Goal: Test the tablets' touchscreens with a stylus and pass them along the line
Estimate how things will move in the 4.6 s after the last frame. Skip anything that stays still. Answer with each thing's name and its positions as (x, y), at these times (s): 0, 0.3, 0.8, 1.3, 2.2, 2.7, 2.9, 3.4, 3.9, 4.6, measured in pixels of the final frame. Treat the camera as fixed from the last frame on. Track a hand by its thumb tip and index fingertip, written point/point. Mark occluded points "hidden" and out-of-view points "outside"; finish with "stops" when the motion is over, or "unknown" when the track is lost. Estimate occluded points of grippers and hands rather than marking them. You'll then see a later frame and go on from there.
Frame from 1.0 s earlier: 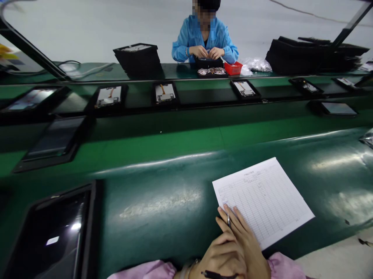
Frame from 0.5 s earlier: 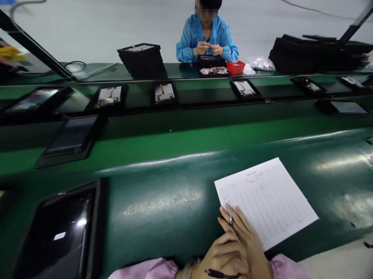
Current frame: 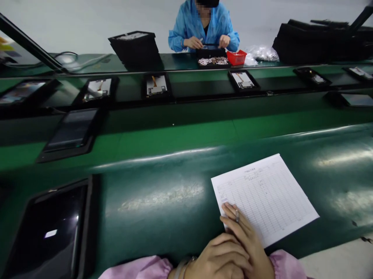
blue ballpoint pen: (237, 217) (285, 226) (282, 225) (286, 224) (284, 225) (308, 221) (306, 200) (301, 183) stops
black cable with plug: (227, 242) (230, 233) (230, 238) (231, 237) (232, 234) (231, 234) (231, 235) (229, 239) (231, 233) (231, 232)
right hand: (232, 232)/(222, 215) (277, 203)/(271, 200) (273, 203)/(269, 205) (276, 200)/(274, 204) (276, 200)/(272, 202) (291, 198)/(277, 186) (275, 180)/(272, 176) (265, 175)/(277, 187) stops

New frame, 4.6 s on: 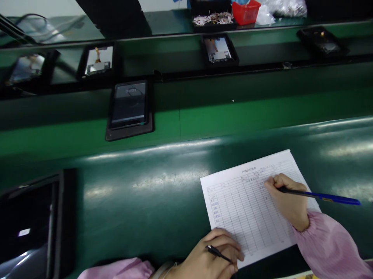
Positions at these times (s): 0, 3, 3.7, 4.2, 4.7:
black cable with plug: (216, 252) (226, 183) (256, 167) (243, 167) (234, 164)
black tablet with foam tray: (129, 106) (129, 106) (174, 98) (179, 95) (155, 158)
left hand: (239, 270)/(247, 270) (238, 211)/(235, 221) (192, 124)/(179, 106) (187, 103)/(186, 103) (157, 153)/(158, 148)
right hand: (268, 180)/(281, 194) (263, 185)/(252, 172) (253, 173)/(240, 170) (249, 171)/(242, 164) (238, 171)/(236, 161)

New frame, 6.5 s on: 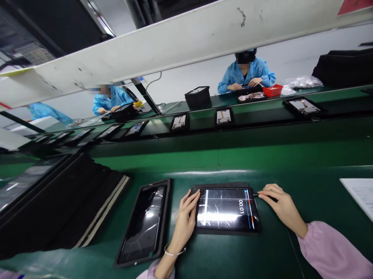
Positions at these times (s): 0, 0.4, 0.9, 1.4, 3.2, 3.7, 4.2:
black cable with plug: (258, 195) (259, 205) (254, 218) (253, 219) hidden (243, 218) (267, 212)
black tablet with foam tray: (225, 208) (226, 217) (222, 229) (222, 231) (222, 237) (222, 237) (230, 220)
right hand: (261, 194)/(257, 195) (261, 206)/(260, 208) (263, 220)/(258, 223) (260, 223)/(259, 227) unknown

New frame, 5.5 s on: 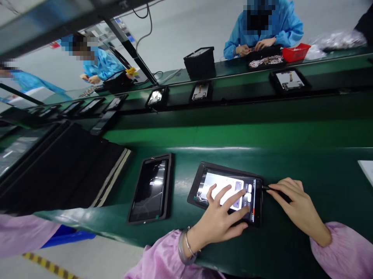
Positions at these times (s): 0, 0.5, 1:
left hand: (244, 222)/(247, 210) (244, 224)/(247, 209) (255, 224)/(253, 191)

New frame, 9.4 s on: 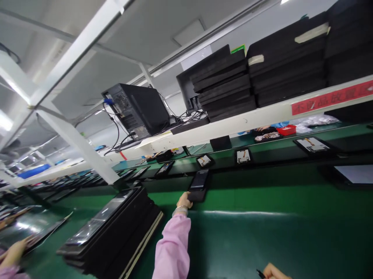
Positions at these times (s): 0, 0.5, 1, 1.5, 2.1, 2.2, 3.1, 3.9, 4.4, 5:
black cable with plug: hidden (266, 267) (297, 246) (293, 264) (287, 256) (287, 257) (286, 257) (289, 262) stops
black tablet with foam tray: (197, 184) (203, 184) (230, 235) (249, 266) stops

